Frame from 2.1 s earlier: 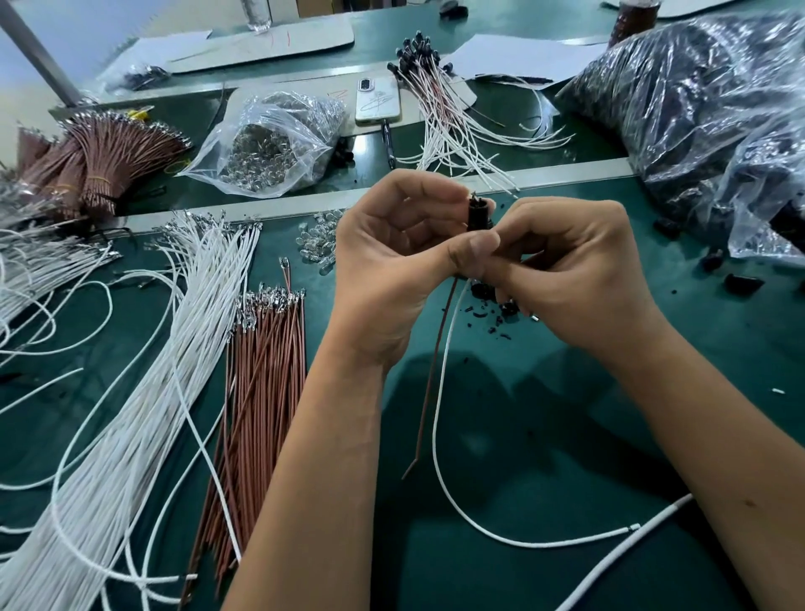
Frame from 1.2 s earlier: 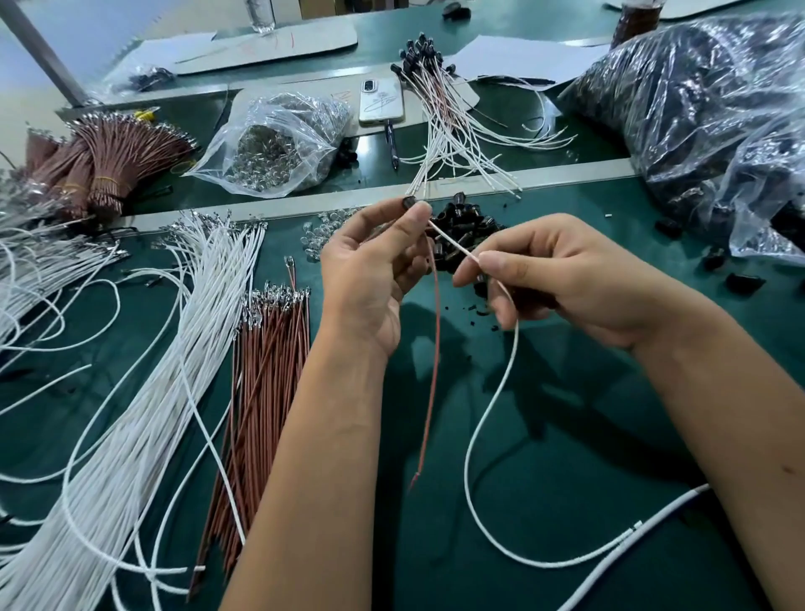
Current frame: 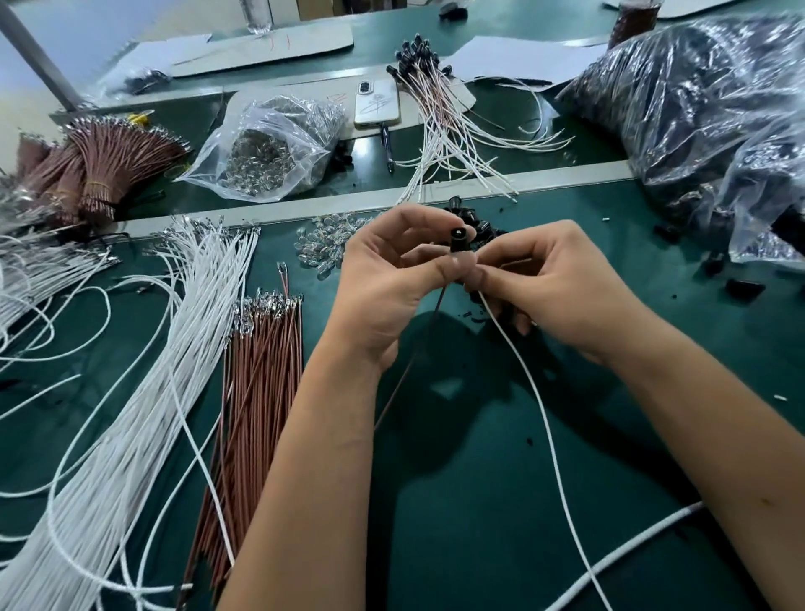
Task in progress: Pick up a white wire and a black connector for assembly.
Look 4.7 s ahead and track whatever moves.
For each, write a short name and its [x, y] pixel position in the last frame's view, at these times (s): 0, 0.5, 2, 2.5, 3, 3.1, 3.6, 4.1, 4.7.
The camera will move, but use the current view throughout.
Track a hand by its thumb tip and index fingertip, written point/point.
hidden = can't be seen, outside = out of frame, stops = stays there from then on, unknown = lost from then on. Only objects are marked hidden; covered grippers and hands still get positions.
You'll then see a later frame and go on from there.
black connector socket: [459, 239] [466, 240] [468, 232] [471, 240] [470, 245] [468, 244] [470, 240] [475, 244] [474, 246]
white wire: [551, 441] [550, 440] [562, 440] [562, 443] [565, 451] [567, 449] [573, 445] stops
left hand: [472, 269]/[454, 237] [479, 274]/[461, 240] [484, 268]/[468, 220] [492, 267]/[476, 236] [491, 269]/[474, 244] [490, 268]/[474, 244] [495, 269]/[480, 244] [496, 272]/[484, 247] [492, 275]/[484, 247]
right hand: [460, 269]/[466, 286] [465, 262]/[469, 260] [484, 243]/[478, 239] [484, 246]/[475, 245] [483, 255]/[478, 266] [482, 255]/[479, 268] [467, 254]/[466, 256] [476, 253]/[468, 261] [470, 258]/[471, 275]

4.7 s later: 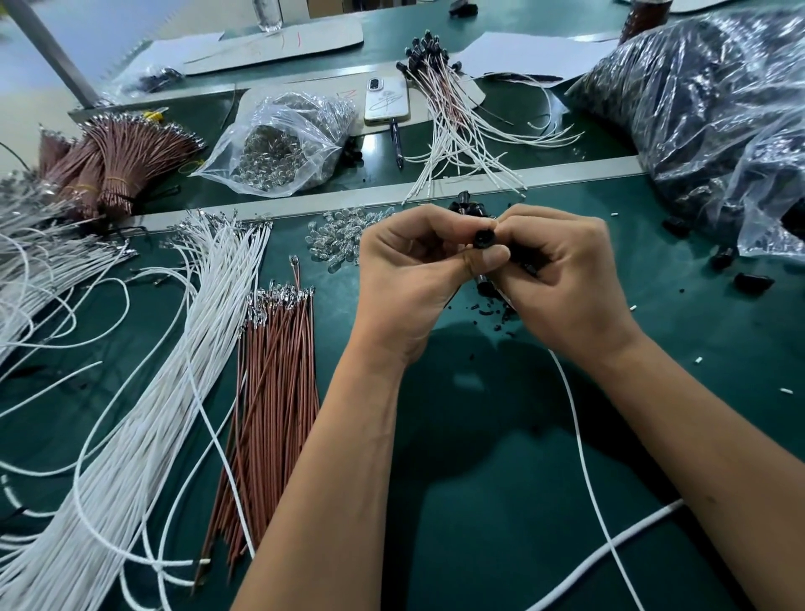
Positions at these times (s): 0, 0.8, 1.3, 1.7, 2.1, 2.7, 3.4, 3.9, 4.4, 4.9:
black connector socket: [483, 238] [340, 185] [267, 192] [277, 184] [379, 211] [438, 239] [446, 248] [451, 253] [455, 262] [461, 266]
white wire: [579, 435] [515, 409] [462, 399] [467, 403] [484, 409] [483, 430] [501, 431] [456, 429] [436, 428] [437, 432]
brown wire: hidden [382, 269] [346, 305] [344, 278] [378, 289] hidden hidden hidden hidden [294, 395]
small clear bulb: hidden hidden hidden hidden hidden [470, 222] [464, 235] [460, 243] [467, 253] [472, 257]
left hand: [500, 267]/[492, 238] [366, 201]/[354, 191] [298, 199]/[297, 200] [314, 196]/[301, 198] [400, 231]/[380, 213] [453, 261]/[438, 235] [457, 270]/[451, 244] [457, 275]/[443, 256] [456, 284]/[446, 265] [466, 282]/[449, 268]
right hand: [478, 251]/[479, 267] [426, 207]/[428, 212] [323, 227]/[318, 236] [354, 271]/[366, 260] [406, 230]/[403, 236] [479, 219]/[475, 206] [463, 234]/[459, 235] [469, 247]/[468, 235] [473, 264]/[476, 259] [479, 267]/[484, 267]

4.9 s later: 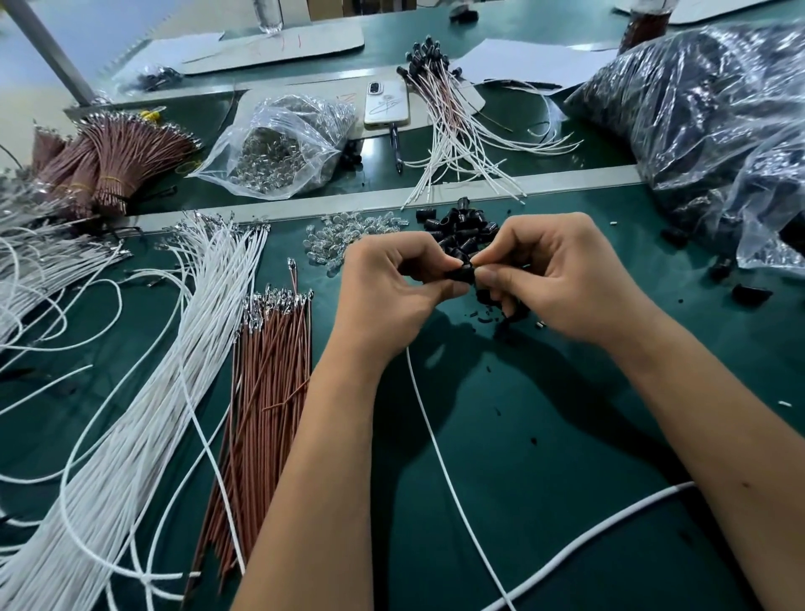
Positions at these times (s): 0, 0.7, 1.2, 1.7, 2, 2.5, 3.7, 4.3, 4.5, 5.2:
black connector socket: [460, 273] [466, 274] [475, 276] [467, 273] [474, 260] [472, 253] [478, 257] [465, 238] [466, 234] [471, 226]
white wire: [434, 441] [429, 444] [428, 447] [419, 447] [431, 439] [432, 435] [440, 433] [469, 429] [469, 431] [476, 428]
brown wire: [289, 402] [298, 391] [313, 375] [328, 347] [329, 362] [329, 368] [321, 378] [324, 322] stops
small clear bulb: [472, 264] [479, 270] [479, 271] [479, 273] [487, 248] [485, 245] hidden hidden [485, 224] hidden
left hand: [465, 289]/[448, 275] [472, 290]/[455, 276] [478, 292]/[466, 277] [473, 286]/[453, 276] [480, 275]/[462, 263] [477, 267]/[459, 258] [482, 275]/[476, 253] [477, 261]/[464, 227] [474, 259]/[461, 217] [485, 258]/[469, 229]
right hand: [478, 275]/[484, 275] [484, 275]/[491, 275] [491, 277]/[494, 271] [484, 278]/[491, 277] [491, 251]/[487, 247] [489, 253]/[490, 248] [493, 245]/[493, 247] [477, 246]/[478, 233] [489, 227]/[491, 213] [449, 253]/[456, 248]

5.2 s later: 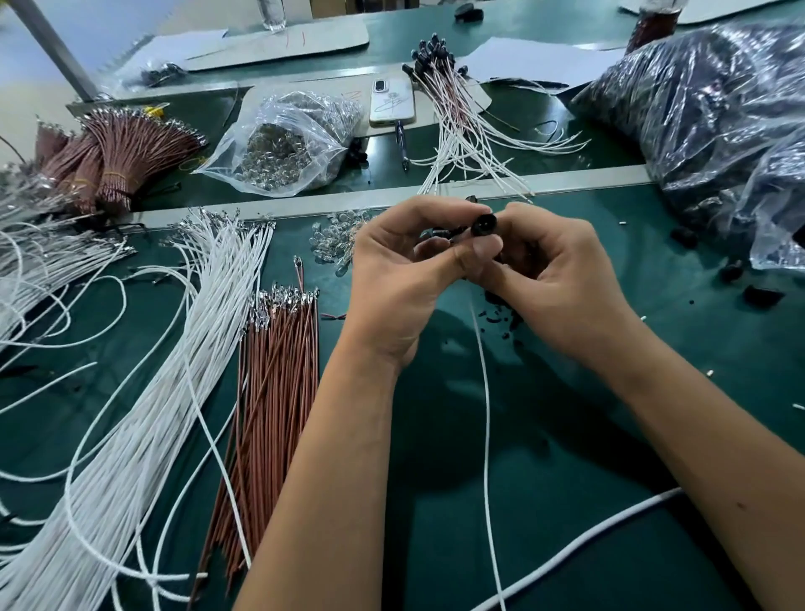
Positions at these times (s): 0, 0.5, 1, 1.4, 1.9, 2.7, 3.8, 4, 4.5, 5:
black connector socket: [484, 224] [482, 222] [482, 229] [468, 236] [470, 237] [475, 241] [470, 246] [473, 247] [476, 244] [475, 257]
white wire: [487, 428] [504, 425] [505, 429] [512, 421] [515, 432] [515, 438] [532, 427] [566, 428] [529, 438] [494, 446]
brown wire: [335, 316] [453, 299] [455, 307] [331, 347] [336, 307] [338, 305] [339, 300] stops
left hand: [497, 257]/[483, 227] [489, 252]/[482, 214] [493, 256]/[481, 220] [481, 260]/[471, 223] [480, 259]/[471, 226] [481, 264]/[475, 231] [475, 265]/[477, 238] [475, 265]/[470, 219] [480, 267]/[473, 238] [480, 277]/[477, 251]
right hand: [460, 251]/[466, 246] [466, 255]/[486, 275] [463, 268]/[474, 281] [542, 230]/[493, 222] [509, 219]/[502, 251] [525, 214]/[518, 215] [492, 237]/[490, 234] [492, 244]/[494, 239] [490, 236]/[490, 236] [491, 250]/[494, 256]

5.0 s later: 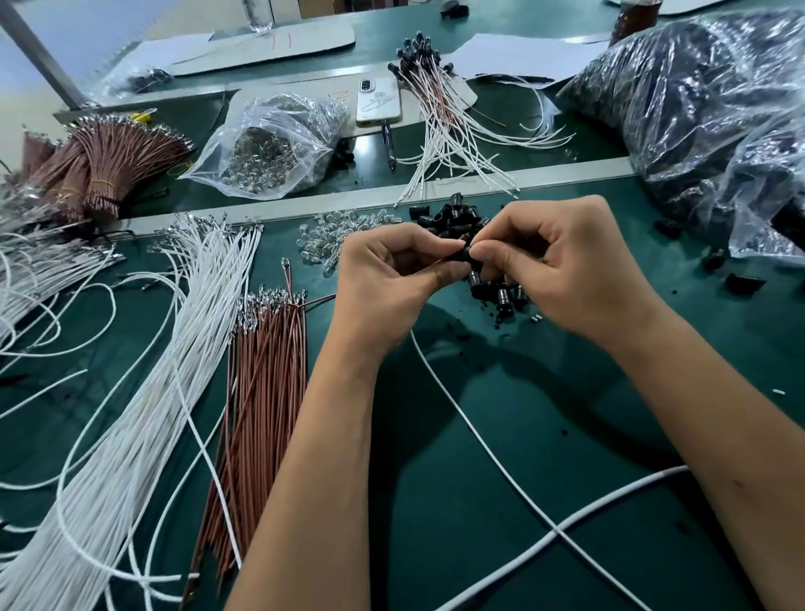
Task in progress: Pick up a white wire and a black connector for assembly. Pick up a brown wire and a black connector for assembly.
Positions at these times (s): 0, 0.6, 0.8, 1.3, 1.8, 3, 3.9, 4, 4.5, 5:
black connector socket: [458, 254] [464, 237] [469, 241] [468, 253] [465, 166] hidden hidden hidden hidden hidden
white wire: [481, 441] [468, 437] [462, 436] [448, 438] [478, 410] [479, 108] hidden hidden hidden hidden
brown wire: [322, 299] [321, 305] [321, 307] [320, 308] [360, 327] hidden hidden hidden hidden hidden
left hand: [464, 274]/[459, 249] [467, 263]/[460, 237] [469, 268]/[463, 242] [468, 274]/[461, 246] [473, 184]/[461, 191] [497, 115]/[486, 138] [422, 268]/[422, 254] [413, 262]/[421, 250] [444, 280]/[428, 265] [464, 338]/[462, 322]
right hand: [473, 247]/[477, 253] [483, 223]/[473, 246] [491, 233]/[489, 248] [483, 246]/[485, 253] [457, 230]/[472, 193] [437, 20]/[431, 35] [436, 229]/[429, 225] [427, 218]/[420, 216] [433, 234]/[419, 238] [412, 238]/[407, 243]

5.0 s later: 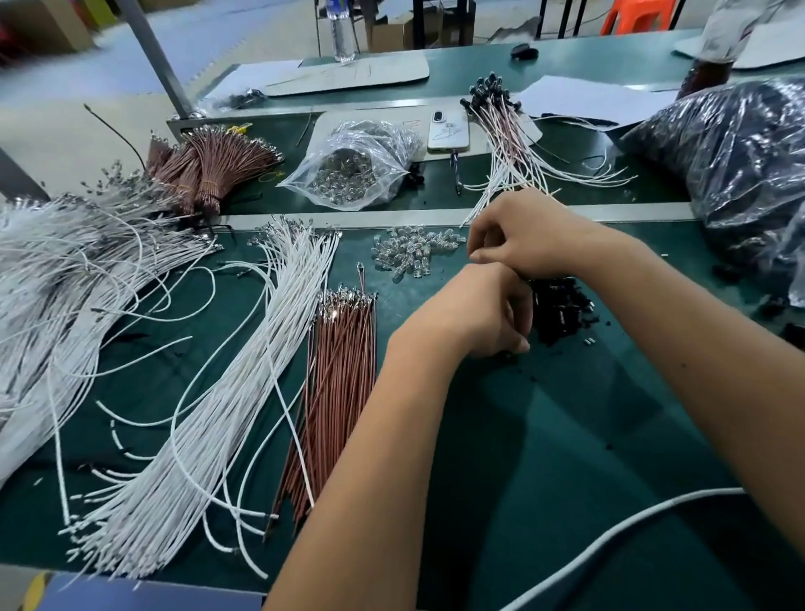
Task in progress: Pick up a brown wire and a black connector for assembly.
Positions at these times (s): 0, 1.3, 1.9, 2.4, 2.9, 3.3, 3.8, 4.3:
black connector socket: hidden hidden [506, 259] [538, 265] [507, 277] [496, 262] [505, 270] [514, 269]
brown wire: hidden [397, 391] [512, 219] [593, 213] [626, 208] [622, 219] [631, 218] [638, 219]
left hand: [519, 350]/[519, 335] [336, 254]/[340, 255] [491, 256]/[494, 254] [539, 276]/[529, 262] [506, 295]/[508, 271] [495, 270]/[503, 252] [505, 287]/[488, 256] [512, 285]/[497, 262]
right hand: [478, 256]/[473, 260] [376, 328]/[384, 335] [533, 181]/[529, 184] [568, 232]/[565, 234] [586, 225]/[583, 224] [576, 232]/[581, 224] [573, 232]/[584, 225] [566, 238]/[575, 230]

